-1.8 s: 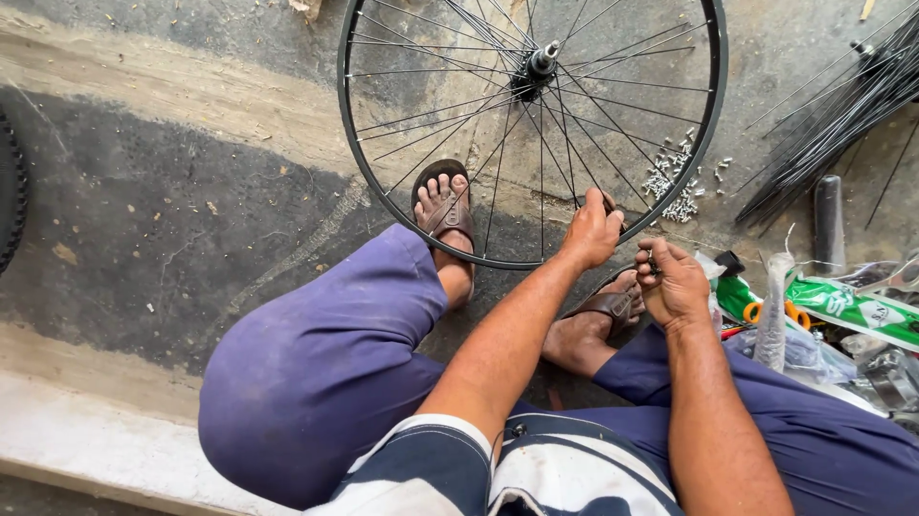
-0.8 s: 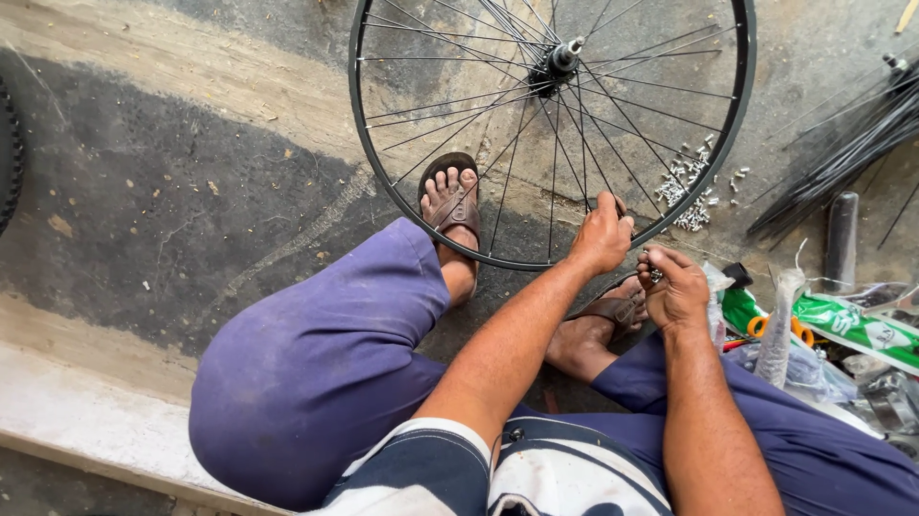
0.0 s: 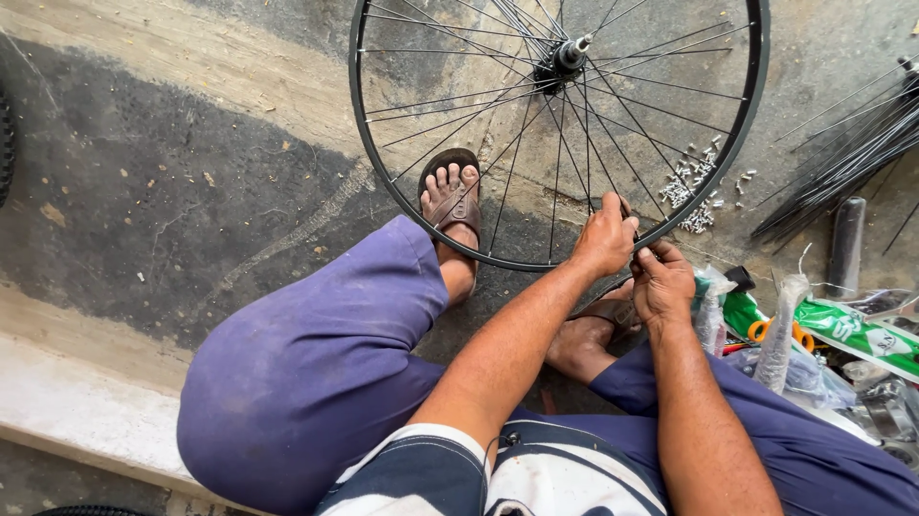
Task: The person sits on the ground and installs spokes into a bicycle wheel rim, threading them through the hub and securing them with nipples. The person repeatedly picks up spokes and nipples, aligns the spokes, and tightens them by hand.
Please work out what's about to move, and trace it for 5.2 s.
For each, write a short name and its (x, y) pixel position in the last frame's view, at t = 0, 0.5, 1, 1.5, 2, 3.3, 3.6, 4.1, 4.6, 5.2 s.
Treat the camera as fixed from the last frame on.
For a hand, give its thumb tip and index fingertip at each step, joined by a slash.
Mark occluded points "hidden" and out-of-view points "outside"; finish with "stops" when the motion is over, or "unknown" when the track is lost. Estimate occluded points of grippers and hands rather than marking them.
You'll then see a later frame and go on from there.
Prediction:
black spoked bicycle wheel: (557, 67) (557, 65) (557, 63) (556, 64) (556, 64) (546, 60) (543, 57) (536, 63) (535, 69) (528, 67)
left hand: (633, 218)/(619, 210) (632, 217)/(619, 207) (632, 215)/(618, 207) (633, 215)/(619, 207) (633, 215)/(619, 207) (623, 209)/(609, 200) (622, 216)/(617, 207) (613, 221)/(613, 211) (613, 216)/(606, 210) (605, 221)/(604, 212)
right hand: (641, 250)/(646, 240) (642, 247)/(648, 237) (640, 247)/(645, 237) (646, 249)/(658, 243) (653, 240)/(653, 240) (630, 237)/(637, 228) (621, 233)/(626, 225) (610, 223)/(618, 212) (613, 229)/(615, 217) (617, 235)/(617, 227)

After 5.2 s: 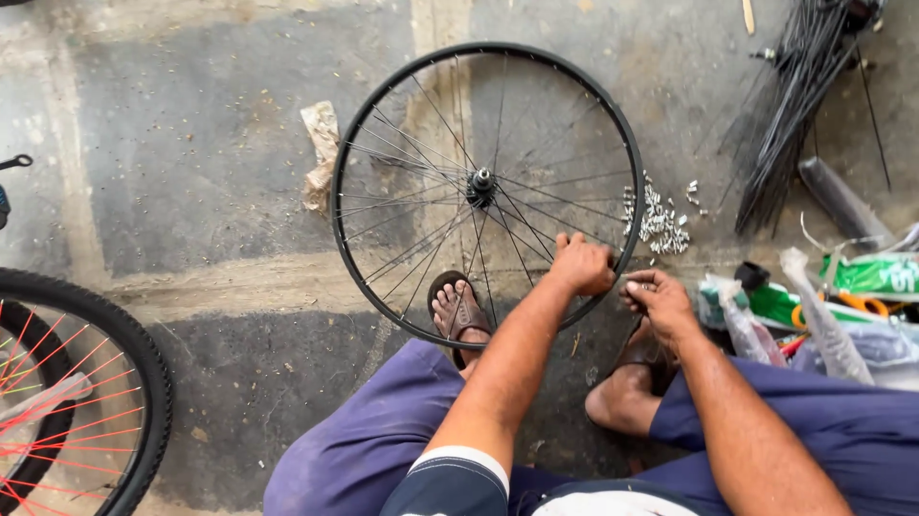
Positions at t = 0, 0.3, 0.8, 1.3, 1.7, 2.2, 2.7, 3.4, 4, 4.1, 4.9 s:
black spoked bicycle wheel: (482, 191) (481, 189) (481, 190) (481, 191) (481, 190) (487, 180) (495, 178) (503, 173) stops
left hand: (608, 274)/(606, 266) (605, 275)/(605, 274) (604, 272)/(606, 272) (605, 271)/(604, 270) (591, 250)/(589, 234) (567, 281)/(560, 281) (591, 289)/(581, 279) (610, 280)/(598, 271) (616, 282)/(603, 266) (618, 278)/(596, 262) (620, 272)/(599, 256)
right hand: (625, 281)/(623, 273) (626, 282)/(625, 281) (617, 297)/(616, 290) (603, 315)/(602, 304) (602, 314)/(601, 300) (593, 319)/(594, 311) (601, 316)/(604, 307) (622, 304)/(624, 294) (624, 296)/(629, 281) (623, 296)/(623, 281) (620, 292)/(621, 273)

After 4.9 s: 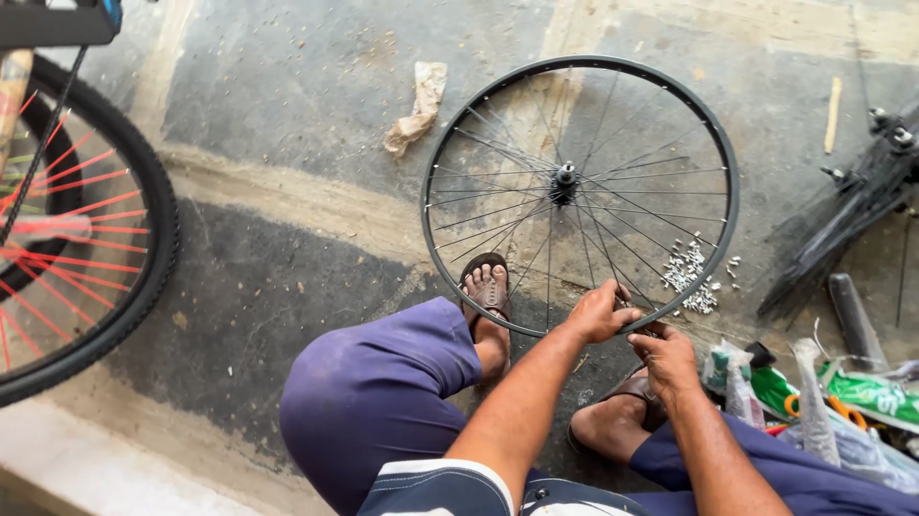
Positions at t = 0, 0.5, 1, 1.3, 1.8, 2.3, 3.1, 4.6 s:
black spoked bicycle wheel: (570, 186) (562, 189) (563, 187) (563, 187) (569, 186) (575, 187) (544, 202) (546, 194)
handful of small silver spoke nipples: hidden (638, 347) (637, 349) (641, 345) (648, 339) (658, 338) hidden hidden
left hand: (641, 314)/(625, 295) (624, 315)/(612, 296) (629, 315)/(623, 302) (627, 316)/(620, 304) (637, 312)/(624, 297) (549, 223)/(548, 208) (507, 200)/(504, 196) (625, 309)/(613, 304)
right hand: (630, 334)/(636, 319) (638, 330)/(634, 322) (635, 328)/(627, 321) (632, 328)/(627, 321) (654, 311)/(644, 318) (655, 310)/(653, 319) (663, 294)/(664, 304) (672, 314)/(670, 306)

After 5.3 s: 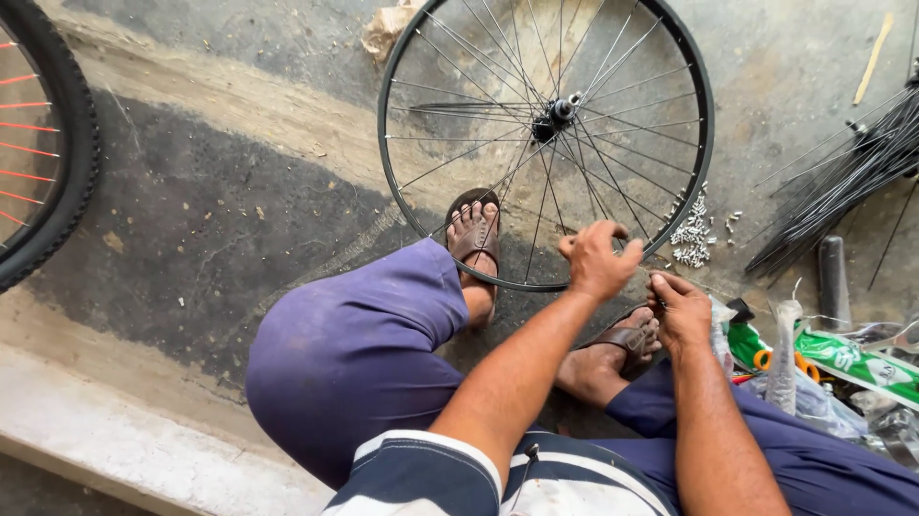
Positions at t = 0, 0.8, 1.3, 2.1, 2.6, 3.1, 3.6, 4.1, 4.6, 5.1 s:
handful of small silver spoke nipples: hidden hidden (632, 318) (634, 296) (630, 294) hidden hidden hidden hidden hidden
left hand: (636, 242)/(622, 241) (607, 262)/(589, 255) (610, 258)/(597, 257) (611, 257)/(596, 259) (607, 258)/(595, 259) (610, 265)/(599, 244) (608, 261)/(596, 241) (595, 258)/(599, 252) (599, 264)/(590, 267) (597, 264)/(590, 267)
right hand: (656, 275)/(653, 271) (634, 292)/(631, 283) (625, 297)/(625, 291) (613, 290)/(614, 285) (610, 288)/(613, 283) (610, 281)/(610, 272) (604, 284)/(607, 271) (602, 278)/(603, 270) (610, 285)/(605, 274) (612, 280)/(612, 276)

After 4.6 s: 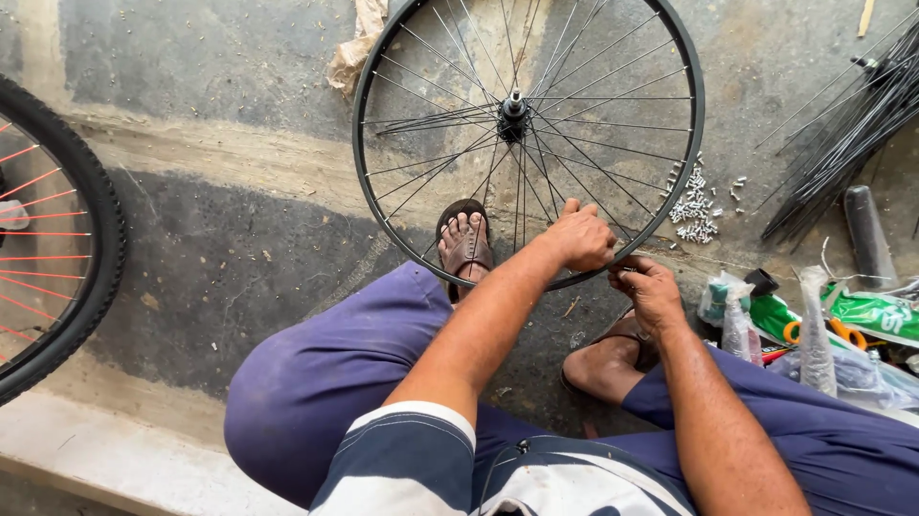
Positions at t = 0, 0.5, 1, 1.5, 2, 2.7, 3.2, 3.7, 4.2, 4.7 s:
black spoked bicycle wheel: (518, 120) (519, 122) (518, 121) (518, 121) (517, 120) (524, 114) (563, 110) stops
left hand: (603, 253)/(595, 257) (602, 253)/(596, 256) (605, 251)/(599, 256) (606, 251)/(601, 256) (603, 253)/(601, 254) (580, 253)/(567, 244) (646, 245)/(635, 234) (648, 245)/(637, 237) stops
right hand: (621, 272)/(615, 260) (624, 266)/(624, 261) (620, 264)/(616, 259) (620, 265)/(616, 260) (618, 265)/(615, 260) (651, 235)/(649, 231) (654, 273)/(660, 264) (649, 275)/(651, 267) (652, 270)/(655, 265) (658, 264)/(666, 258)

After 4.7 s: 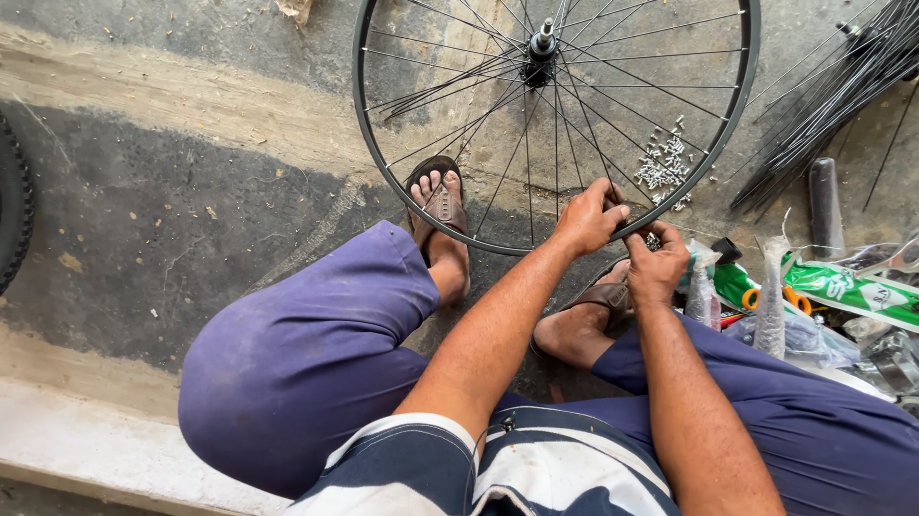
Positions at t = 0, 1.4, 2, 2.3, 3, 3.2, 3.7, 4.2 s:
left hand: (626, 210)/(618, 202) (624, 209)/(616, 196) (627, 208)/(618, 196) (629, 209)/(616, 191) (626, 195)/(612, 170) (622, 193)/(608, 170) (622, 190)/(606, 168) (602, 206)/(601, 192)
right hand: (630, 231)/(638, 224) (629, 237)/(631, 233) (633, 234)/(636, 229) (631, 232)/(633, 226) (606, 209)/(607, 190) (603, 203)/(603, 187) (619, 191)/(608, 194) (638, 190)/(608, 216)

